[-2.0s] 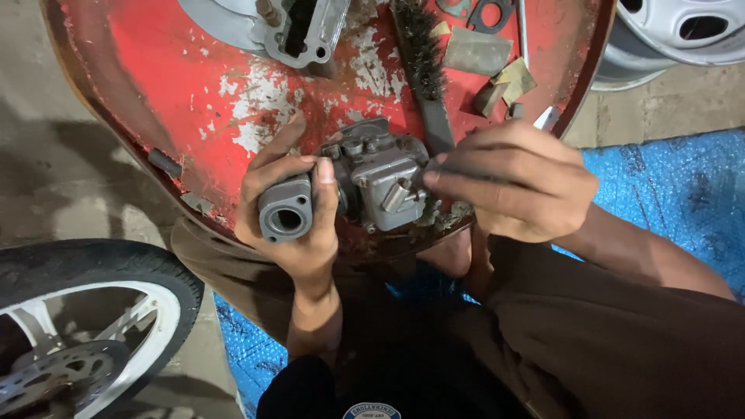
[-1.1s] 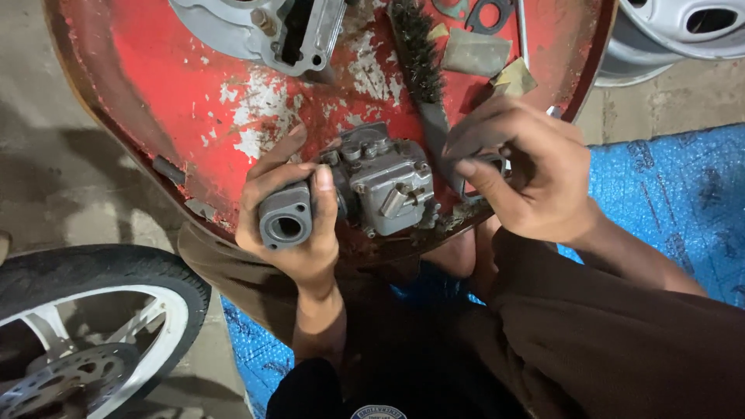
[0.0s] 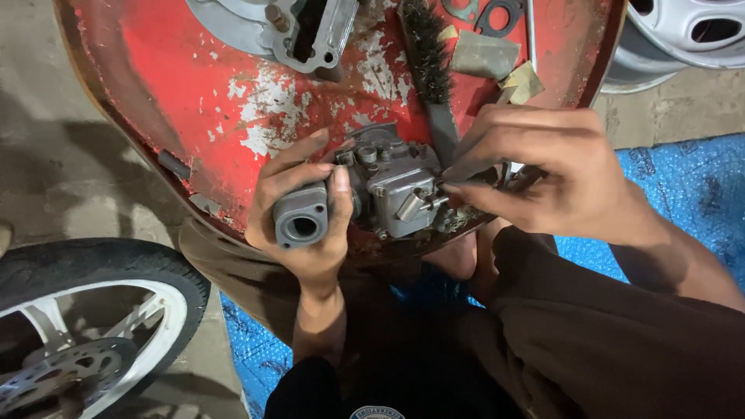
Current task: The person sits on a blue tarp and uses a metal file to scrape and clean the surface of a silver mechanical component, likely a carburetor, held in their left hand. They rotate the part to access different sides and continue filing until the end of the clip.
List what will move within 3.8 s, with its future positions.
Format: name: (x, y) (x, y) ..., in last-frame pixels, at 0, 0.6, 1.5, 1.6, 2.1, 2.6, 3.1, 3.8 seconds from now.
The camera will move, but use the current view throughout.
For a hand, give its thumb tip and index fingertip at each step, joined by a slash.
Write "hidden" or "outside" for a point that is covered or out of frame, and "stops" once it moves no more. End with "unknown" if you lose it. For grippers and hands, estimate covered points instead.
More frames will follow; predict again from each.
small folded dark sandpaper piece: (452, 177) (451, 175) (451, 175) (452, 175) (456, 168) (487, 163) (447, 177) (461, 162)
right hand: (457, 199)/(456, 179) (452, 192)/(458, 178) (454, 187)/(451, 177) (453, 190)/(453, 178) (456, 179)/(454, 169) (475, 177)/(481, 158) (451, 182)/(447, 174) (457, 172)/(465, 153)

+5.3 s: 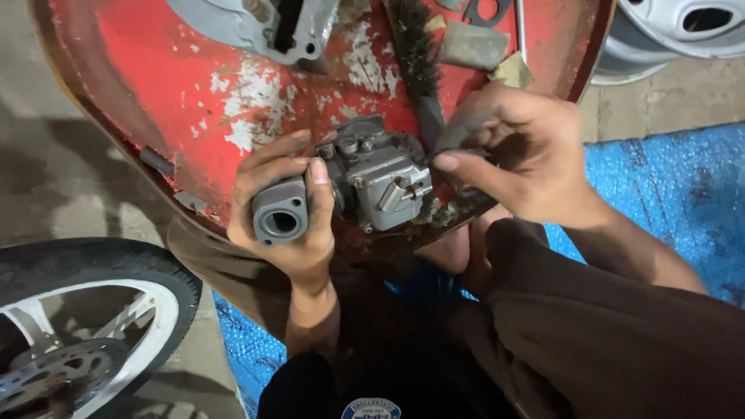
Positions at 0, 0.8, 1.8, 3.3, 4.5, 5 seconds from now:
silver carburetor with intake pipe: (356, 182) (361, 185) (354, 186) (324, 193) stops
small folded dark sandpaper piece: (448, 149) (430, 158) (456, 120) (387, 191) (390, 201) (392, 198)
left hand: (323, 166)/(298, 164) (328, 173)/(304, 169) (317, 171)/(295, 166) (276, 150)/(238, 165) (275, 152)/(240, 169) (278, 153)/(242, 174)
right hand: (440, 162)/(457, 145) (436, 176)/(436, 140) (455, 133)/(476, 125) (403, 201)/(392, 196) (407, 213)/(393, 217) (405, 217)/(391, 209)

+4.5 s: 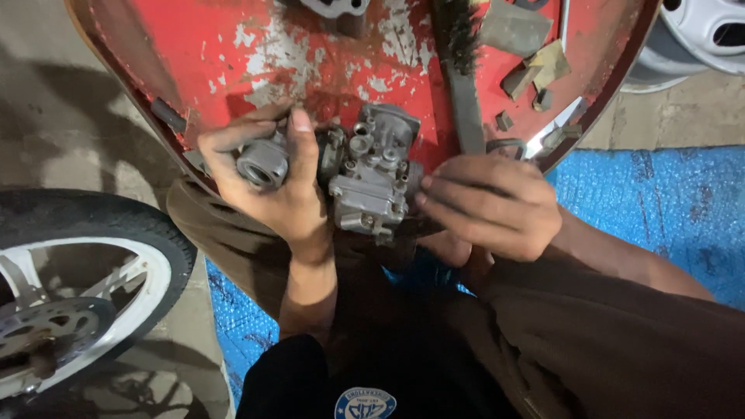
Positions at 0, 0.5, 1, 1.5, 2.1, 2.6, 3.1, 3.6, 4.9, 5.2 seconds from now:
silver carburetor with intake pipe: (353, 170) (353, 171) (354, 172) (355, 170) (359, 171) (359, 171) (363, 172) (370, 174) stops
small folded dark sandpaper piece: (416, 184) (417, 181) (418, 177) (418, 175) (426, 174) (448, 160) (471, 144) (463, 155) (444, 134) (443, 133)
left hand: (304, 117)/(263, 132) (306, 119)/(265, 137) (308, 120)/(267, 134) (309, 120)/(269, 135) (313, 121)/(269, 138) (313, 122)/(270, 137) (321, 121)/(277, 132) (325, 121)/(285, 130) (331, 125)/(294, 128) (334, 123)/(294, 125)
right hand: (433, 199)/(418, 201) (429, 203)/(416, 193) (435, 181)/(424, 172) (442, 181)/(424, 174) (454, 166)/(432, 177) (451, 156)/(434, 155) (459, 142)/(462, 132) (447, 154)/(462, 141) (436, 140)/(453, 132) (433, 143)/(442, 125)

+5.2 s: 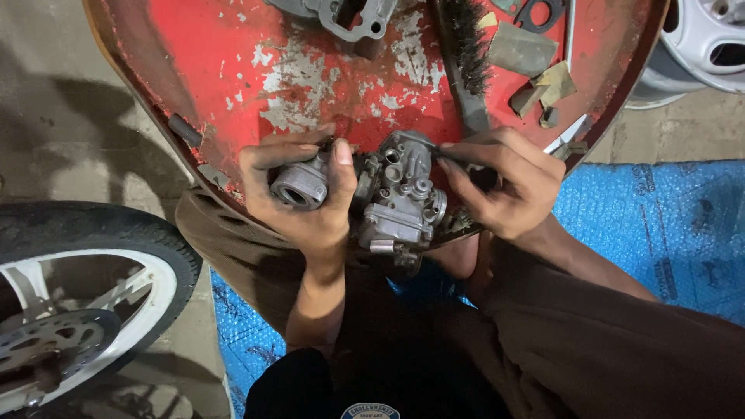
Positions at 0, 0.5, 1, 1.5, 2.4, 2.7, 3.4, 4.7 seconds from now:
small folded dark sandpaper piece: (449, 155) (446, 155) (446, 157) (443, 155) (424, 150) (419, 144) (446, 154) (448, 147)
left hand: (345, 148)/(306, 151) (342, 145)/(304, 156) (343, 147)/(304, 156) (341, 144)/(302, 155) (351, 160)/(304, 164) (341, 160)/(304, 165) (342, 156)/(298, 168) (345, 156)/(302, 163)
right hand: (440, 164)/(449, 148) (438, 163)/(452, 150) (440, 167)/(451, 152) (438, 165)/(452, 152) (426, 154)/(425, 143) (418, 146)/(414, 136) (441, 159)/(436, 145) (441, 153)/(433, 140)

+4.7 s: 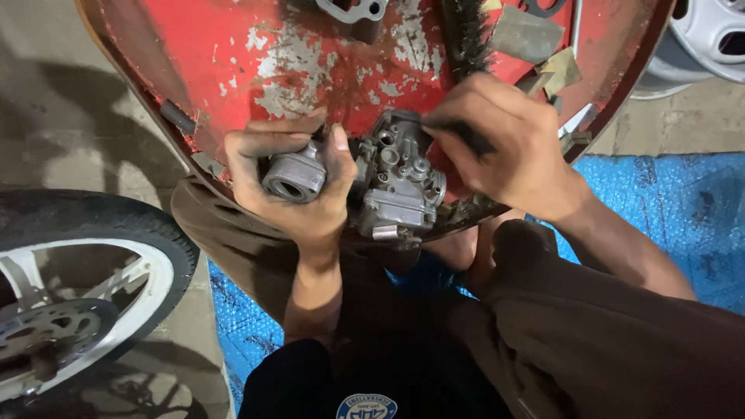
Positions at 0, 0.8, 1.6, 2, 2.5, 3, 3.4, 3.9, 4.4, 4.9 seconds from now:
silver carburetor with intake pipe: (378, 179) (377, 179) (378, 181) (379, 181) (375, 177) (380, 182) (384, 184) (392, 183) (394, 186) (369, 177)
small folded dark sandpaper piece: (448, 128) (451, 135) (454, 143) (475, 129) (476, 140) (446, 139) (447, 140) (455, 138) (446, 128) (467, 134)
wire brush with gray handle: (468, 47) (468, 47) (468, 47) (468, 47) (468, 47) (468, 47) (468, 47) (468, 47) (468, 47) (458, 65)
black-handled scissors: (568, 128) (568, 128) (568, 128) (568, 128) (568, 128) (568, 128) (568, 128) (568, 128) (568, 128) (591, 120)
left hand: (342, 136)/(297, 141) (340, 131)/(297, 139) (338, 134)/(296, 145) (337, 135)/(297, 143) (330, 129)/(291, 140) (327, 139)/(293, 152) (333, 143)/(298, 154) (340, 142)/(306, 156) (339, 146)/(305, 160) (317, 123)/(284, 147)
right hand: (442, 134)/(433, 119) (451, 143)/(441, 126) (451, 148)/(447, 139) (465, 133)/(478, 123) (460, 142)/(473, 135) (440, 143)/(457, 142) (443, 146)/(456, 144) (447, 145)/(461, 146) (440, 137)/(459, 131) (458, 138)/(460, 133)

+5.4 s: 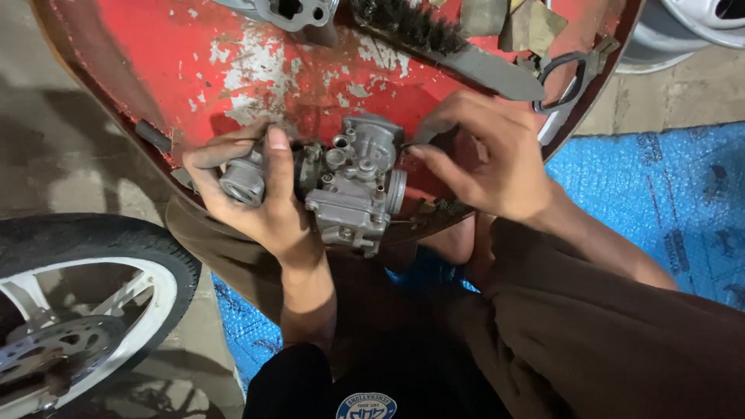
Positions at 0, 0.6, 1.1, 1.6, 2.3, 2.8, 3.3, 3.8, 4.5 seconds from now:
silver carburetor with intake pipe: (333, 182) (346, 183) (351, 184) (353, 187) (358, 185) (360, 182) (359, 186) (359, 186) (352, 190)
small folded dark sandpaper piece: (413, 144) (421, 137) (422, 138) (419, 142) (421, 139) (421, 141) (433, 132) (437, 128) (451, 121)
left hand: (278, 137)/(248, 152) (285, 144)/(258, 166) (289, 147)/(258, 165) (291, 149)/(262, 168) (293, 149)/(266, 165) (298, 151)/(270, 172) (294, 154)/(267, 171) (299, 153)/(269, 169) (289, 148)/(265, 167)
right hand: (418, 150)/(427, 136) (415, 134)/(422, 132) (415, 143)/(417, 136) (413, 150)/(408, 141) (418, 142)/(415, 135) (415, 148)/(411, 135) (426, 138)/(436, 126) (433, 161)/(410, 147) (444, 211)/(404, 154)

